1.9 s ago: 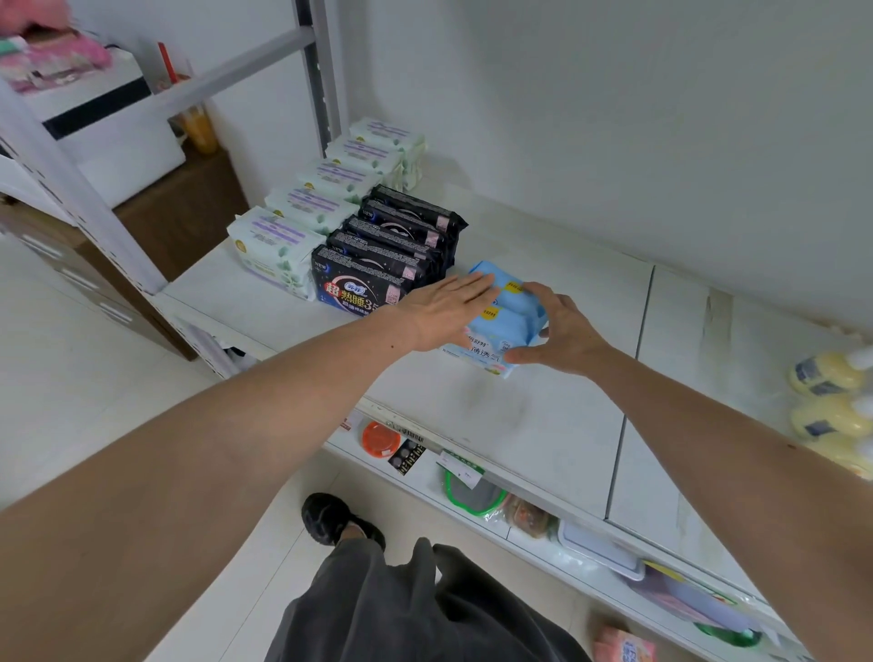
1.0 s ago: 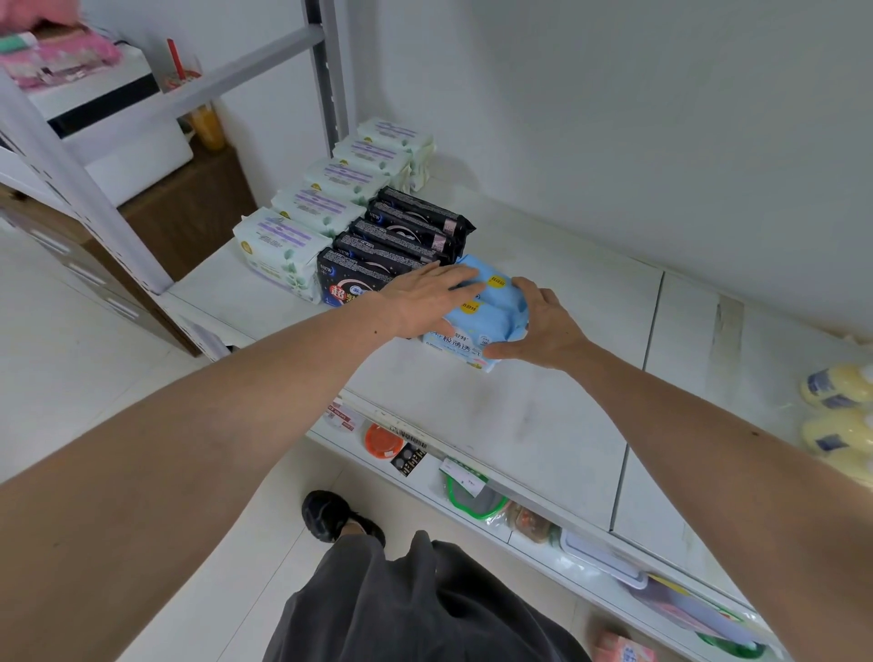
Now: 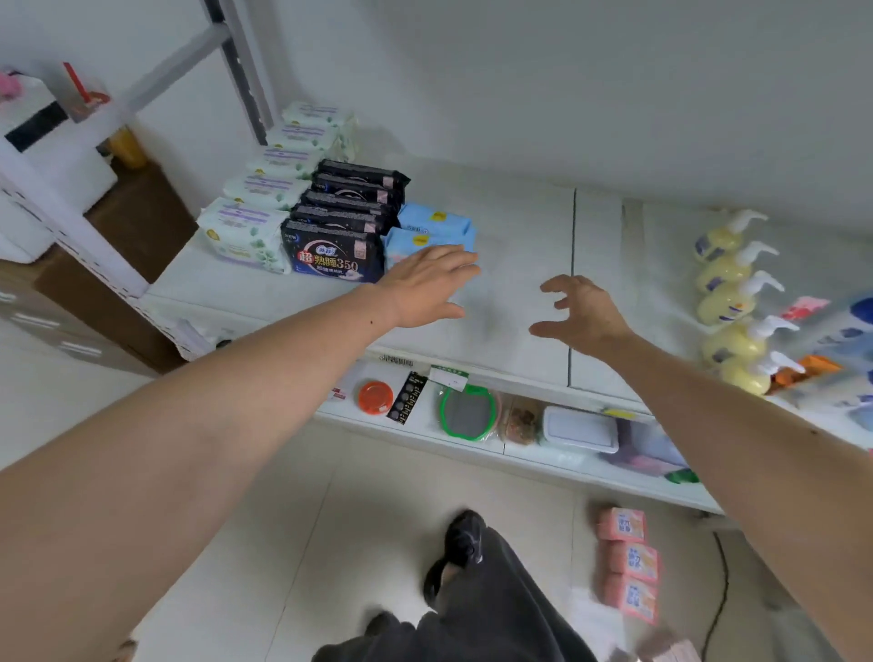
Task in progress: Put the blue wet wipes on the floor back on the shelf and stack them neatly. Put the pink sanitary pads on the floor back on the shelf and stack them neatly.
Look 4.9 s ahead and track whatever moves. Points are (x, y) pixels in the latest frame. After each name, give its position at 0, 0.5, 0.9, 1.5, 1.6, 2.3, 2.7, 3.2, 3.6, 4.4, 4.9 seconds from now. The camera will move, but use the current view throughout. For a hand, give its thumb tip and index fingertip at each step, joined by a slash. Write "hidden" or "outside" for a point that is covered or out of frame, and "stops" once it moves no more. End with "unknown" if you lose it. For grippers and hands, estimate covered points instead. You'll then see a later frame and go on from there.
pink sanitary pad pack: (634, 561) (634, 561) (634, 561) (634, 561) (634, 561) (634, 561) (634, 562) (625, 560) (616, 563) (645, 572) (707, 549)
pink sanitary pad pack: (632, 596) (632, 596) (632, 596) (632, 596) (632, 596) (632, 596) (639, 604) (632, 604) (630, 609) (686, 631) (772, 635)
left hand: (464, 309)/(477, 264) (571, 452)/(587, 412) (700, 581)/(708, 541) (692, 586)/(695, 560) (685, 582)/(689, 559) (645, 584)/(647, 567) (633, 580)/(638, 565) (621, 581)/(633, 552) (609, 585)/(622, 560) (646, 597)/(652, 555) (717, 594)/(725, 530)
right hand: (531, 330)/(542, 290) (660, 483)/(666, 452) (799, 629)/(799, 587) (775, 648)/(776, 624) (757, 637)/(758, 616) (655, 618)/(650, 596) (653, 622)/(649, 602) (650, 639)/(656, 590) (644, 640)/(647, 595) (708, 660)/(696, 605) outside/(790, 596)

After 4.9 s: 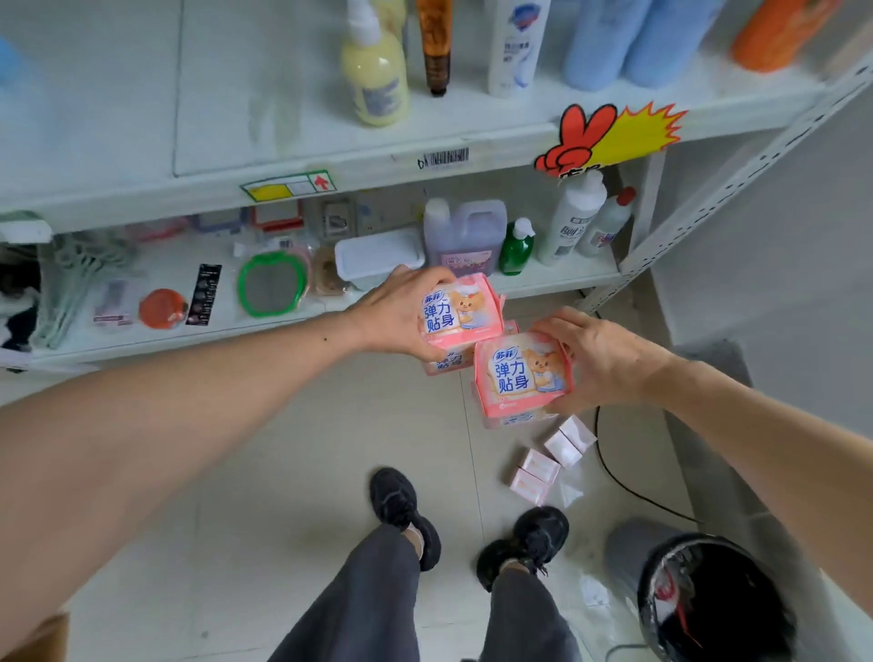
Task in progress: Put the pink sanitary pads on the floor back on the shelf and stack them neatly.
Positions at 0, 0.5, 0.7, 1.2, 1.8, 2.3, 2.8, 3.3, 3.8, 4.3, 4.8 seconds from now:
pink sanitary pad pack: (460, 317) (318, 265) (187, 225) outside (27, 26) (60, 39) (54, 7) outside outside outside outside
pink sanitary pad pack: (522, 375) (423, 355) (316, 329) (19, 165) (65, 89) (61, 82) (49, 56) (41, 13) outside outside outside
left hand: (443, 358)/(453, 286) (286, 345)/(276, 215) (141, 326)/(110, 169) outside outside outside outside outside outside outside outside
right hand: (543, 410)/(530, 328) (462, 411)/(430, 272) (353, 393)/(316, 229) (34, 215)/(2, 65) (62, 122)/(66, 16) (65, 114)/(49, 14) (57, 77)/outside (48, 28)/outside outside outside outside

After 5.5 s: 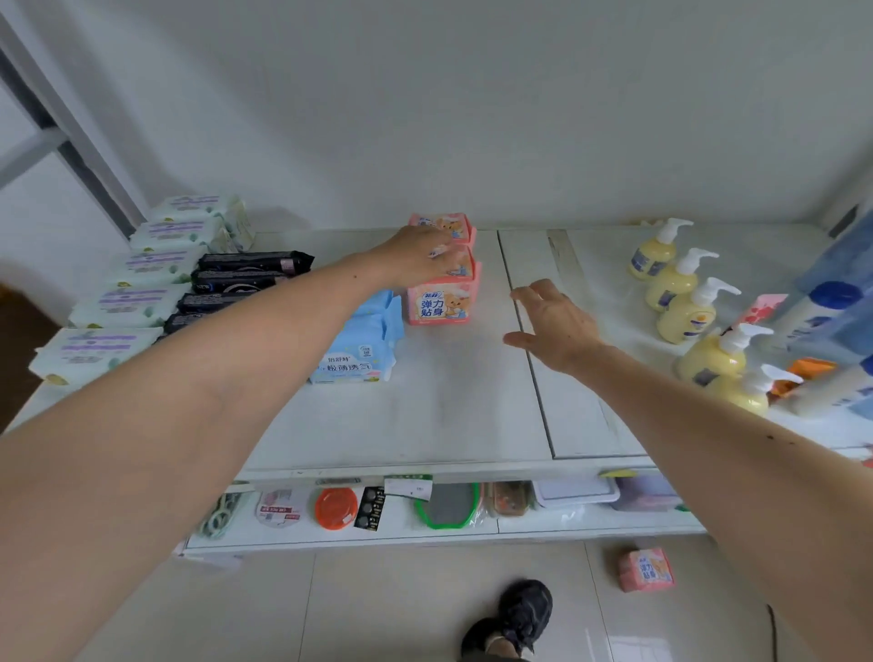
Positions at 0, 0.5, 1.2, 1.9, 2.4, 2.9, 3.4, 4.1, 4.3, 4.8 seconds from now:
pink sanitary pad pack: (645, 569) (645, 569) (645, 569) (645, 569) (649, 571) (657, 578) (751, 600) outside outside outside
left hand: (456, 255)/(448, 259) (600, 396)/(597, 362) outside/(849, 601) (713, 613)/(703, 597) (653, 608)/(630, 551) (662, 611)/(647, 557) (751, 642)/(724, 569) outside outside outside/(783, 483)
right hand: (506, 334)/(515, 289) (666, 437)/(674, 394) outside (763, 612)/(755, 578) (678, 611)/(667, 554) (676, 603)/(662, 555) (785, 631)/(750, 571) outside outside outside/(834, 486)

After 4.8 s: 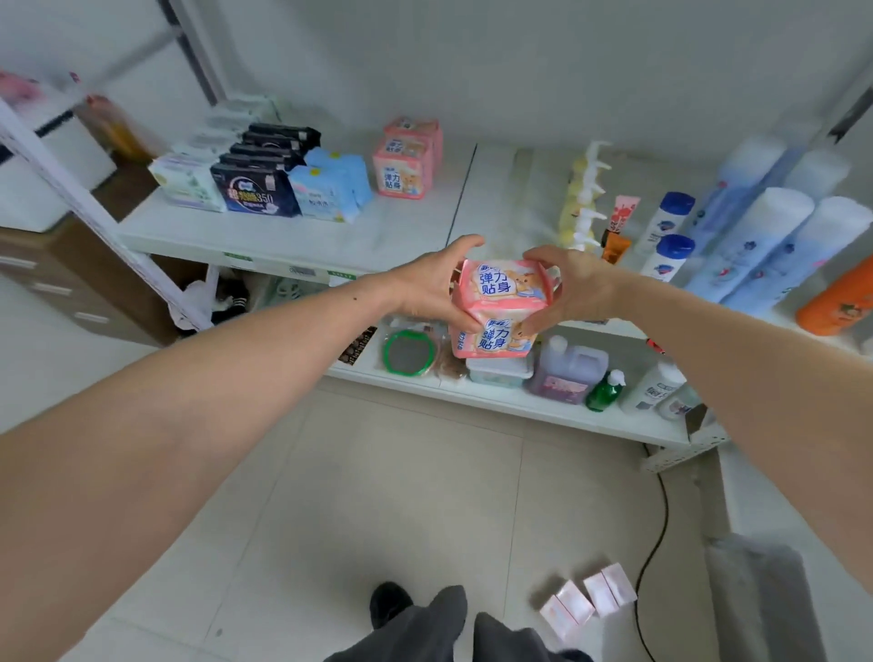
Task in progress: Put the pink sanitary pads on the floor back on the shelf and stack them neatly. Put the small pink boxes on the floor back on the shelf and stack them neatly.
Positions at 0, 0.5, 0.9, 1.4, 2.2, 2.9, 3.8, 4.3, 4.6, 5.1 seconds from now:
pink sanitary pad pack: (499, 306) (400, 240) (387, 195) (390, 190) (393, 198) stops
left hand: (478, 334)/(482, 245) (375, 264)/(382, 183) (365, 214)/(370, 151) (364, 203)/(376, 155) (362, 207)/(385, 156) (398, 204)/(407, 177) (495, 358)/(512, 346) (647, 511)/(659, 495) (642, 542)/(649, 530) (611, 566)/(614, 550)
right hand: (518, 333)/(522, 260) (404, 259)/(418, 200) (386, 208)/(401, 160) (383, 201)/(403, 166) (388, 209)/(412, 166) (437, 212)/(443, 194) (556, 386)/(566, 369) (727, 562)/(729, 542) (689, 603)/(690, 593) (620, 598)/(633, 603)

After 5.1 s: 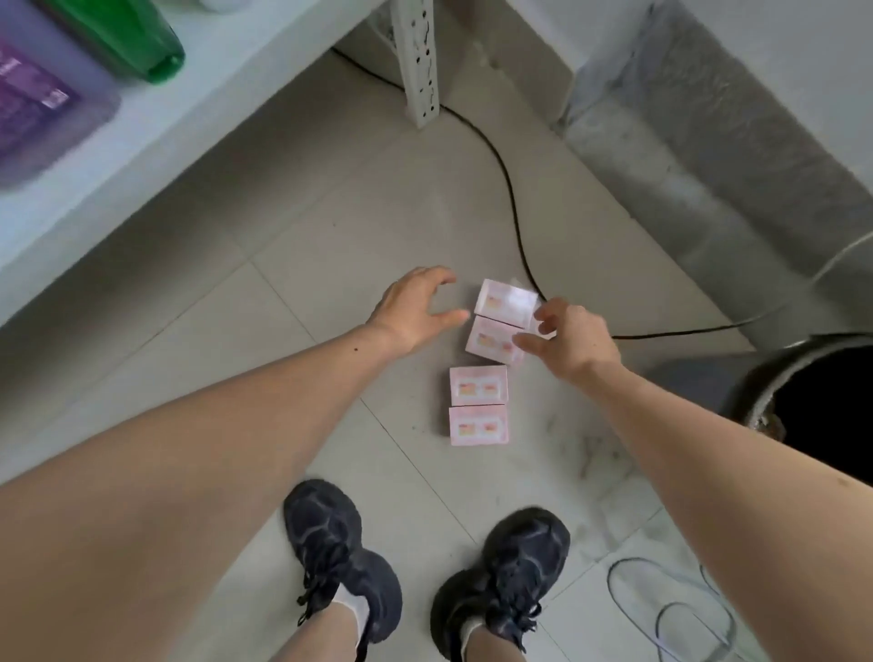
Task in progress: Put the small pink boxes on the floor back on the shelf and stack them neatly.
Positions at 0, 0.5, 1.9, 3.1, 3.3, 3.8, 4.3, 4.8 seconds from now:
small pink box: (506, 302) (507, 303) (439, 248) hidden hidden hidden hidden hidden
small pink box: (494, 340) (496, 343) (518, 288) hidden hidden hidden hidden hidden
left hand: (464, 313)/(453, 279) (502, 303)/(485, 270) (431, 267)/(418, 235) unknown
right hand: (513, 337)/(534, 319) (504, 334)/(535, 328) (526, 325)/(541, 278) unknown

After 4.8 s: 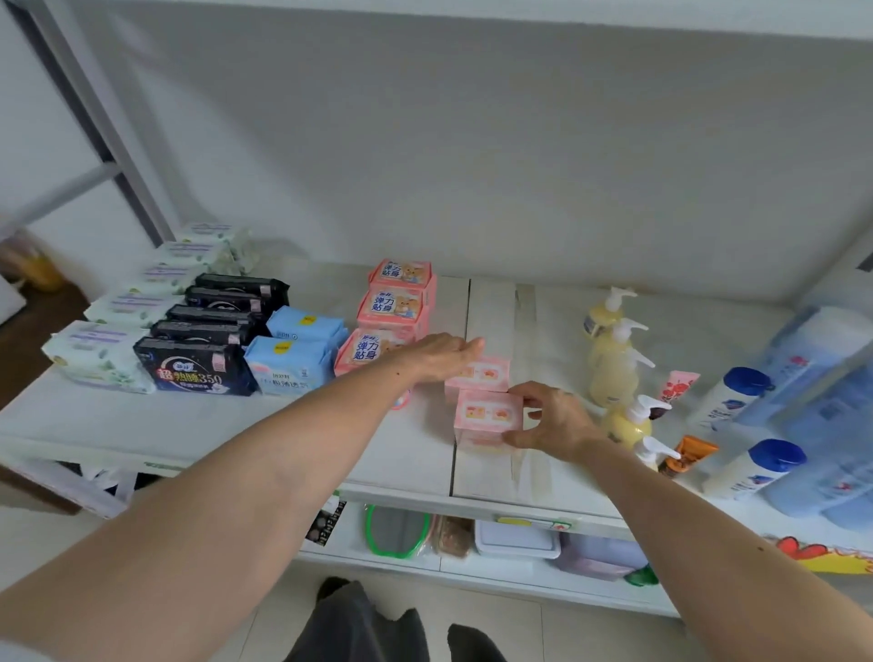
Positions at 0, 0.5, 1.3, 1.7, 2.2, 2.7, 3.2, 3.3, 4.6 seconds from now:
small pink box: (479, 375) (476, 370) (463, 316) (453, 302) (455, 303) (455, 303) (455, 303) (455, 303) hidden
small pink box: (488, 418) (481, 409) (461, 347) (451, 332) (454, 332) (454, 332) (454, 332) (454, 332) hidden
left hand: (482, 339)/(465, 353) (460, 366)/(452, 371) (432, 308)/(430, 321) (432, 309)/(422, 309) (448, 329)/(442, 325) (487, 389)/(494, 367) (575, 583)/(588, 556) (605, 633)/(615, 609) outside
right hand: (508, 442)/(509, 398) (491, 435)/(488, 380) (469, 357)/(471, 316) (460, 344)/(463, 309) (495, 349)/(505, 312) (557, 429)/(570, 395) outside/(674, 644) outside outside

